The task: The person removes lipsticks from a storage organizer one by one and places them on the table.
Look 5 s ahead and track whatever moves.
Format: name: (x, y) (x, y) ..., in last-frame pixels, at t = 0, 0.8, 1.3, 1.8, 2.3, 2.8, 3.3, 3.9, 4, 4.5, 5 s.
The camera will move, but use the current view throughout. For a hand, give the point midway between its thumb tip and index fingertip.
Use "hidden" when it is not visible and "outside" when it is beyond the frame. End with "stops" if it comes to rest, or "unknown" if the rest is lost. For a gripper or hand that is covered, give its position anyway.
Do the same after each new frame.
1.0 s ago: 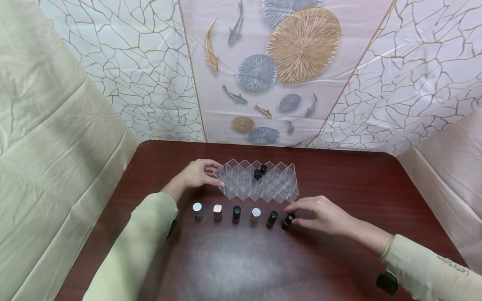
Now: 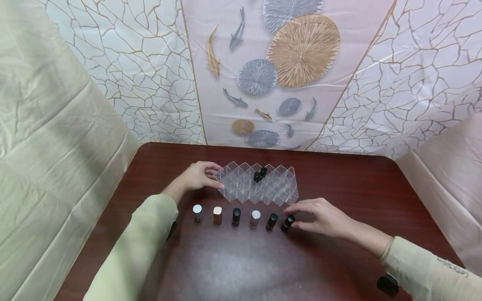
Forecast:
black lipstick: (258, 177) (258, 177) (258, 177) (258, 177) (258, 177) (258, 177) (257, 177) (258, 176) (257, 175) (260, 170) (271, 170)
right hand: (293, 217) (292, 208) (281, 187) (268, 175) (260, 170) (258, 172) (258, 174) (258, 171) (258, 170) (263, 162) (275, 161)

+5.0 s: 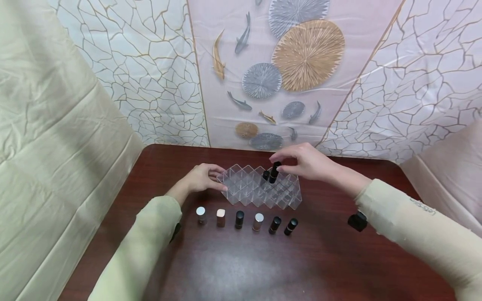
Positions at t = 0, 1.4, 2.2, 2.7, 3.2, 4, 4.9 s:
black lipstick: (275, 172) (310, 197) (317, 210) (315, 216) (312, 224) (311, 229) (310, 229)
right hand: (278, 164) (316, 189) (322, 203) (321, 209) (318, 218) (316, 223) (309, 201)

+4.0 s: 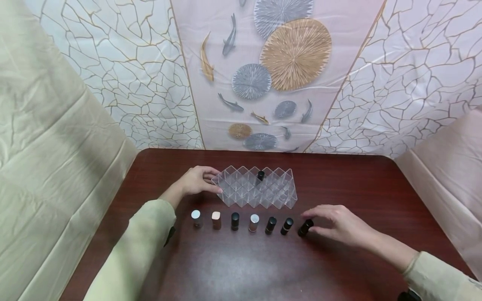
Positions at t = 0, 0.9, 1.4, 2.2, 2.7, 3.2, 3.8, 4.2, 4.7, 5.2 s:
right hand: (310, 221) (302, 200) (289, 186) (269, 174) (265, 173) stops

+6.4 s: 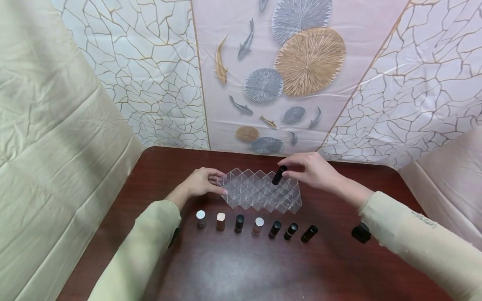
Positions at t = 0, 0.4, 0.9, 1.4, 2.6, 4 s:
slim black lipstick: (279, 175) (287, 179) (298, 188) (308, 196) (326, 219) (328, 233)
right hand: (285, 169) (293, 173) (305, 182) (315, 190) (335, 214) (336, 228)

